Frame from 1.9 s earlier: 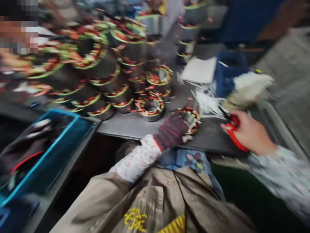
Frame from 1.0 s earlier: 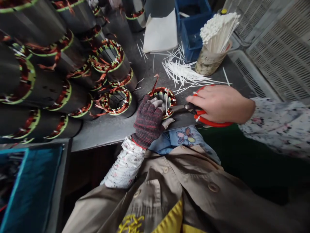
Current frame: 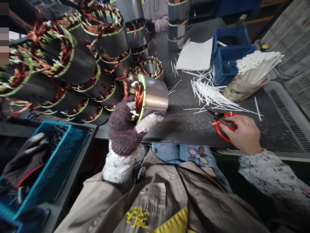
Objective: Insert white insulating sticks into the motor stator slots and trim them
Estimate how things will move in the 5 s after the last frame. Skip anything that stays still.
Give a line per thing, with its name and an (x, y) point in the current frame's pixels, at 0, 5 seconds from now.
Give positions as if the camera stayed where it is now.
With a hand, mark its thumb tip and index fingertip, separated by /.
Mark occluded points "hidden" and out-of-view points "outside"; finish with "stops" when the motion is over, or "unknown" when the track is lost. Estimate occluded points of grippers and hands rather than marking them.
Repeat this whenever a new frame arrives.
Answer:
copper-wound motor stator: (150, 97) (141, 100)
left hand: (157, 110)/(146, 104) (174, 130)/(172, 121)
right hand: (223, 123)/(221, 121) (210, 137)/(205, 137)

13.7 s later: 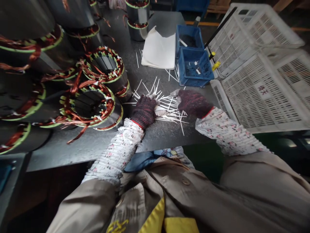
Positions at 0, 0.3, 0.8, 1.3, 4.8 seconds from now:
left hand: (166, 112)/(159, 105) (166, 112)/(158, 104) (160, 101)/(155, 96) (161, 103)/(159, 95) (159, 116)/(152, 88)
right hand: (177, 100)/(176, 95) (188, 95)/(177, 90) unknown

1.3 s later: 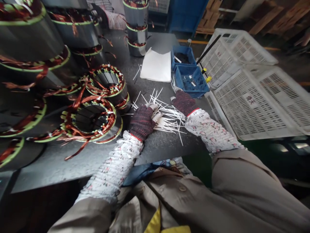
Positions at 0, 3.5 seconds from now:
left hand: (160, 114)/(157, 107) (157, 126)/(151, 100)
right hand: (171, 98)/(172, 89) (190, 127)/(190, 103)

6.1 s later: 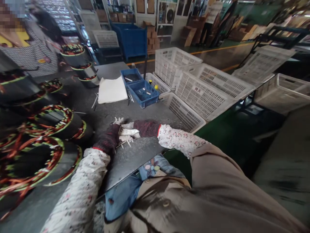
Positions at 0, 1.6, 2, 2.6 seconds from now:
left hand: (130, 134)/(122, 120) (124, 143)/(124, 120) (125, 143)/(110, 127) (118, 138)/(123, 119)

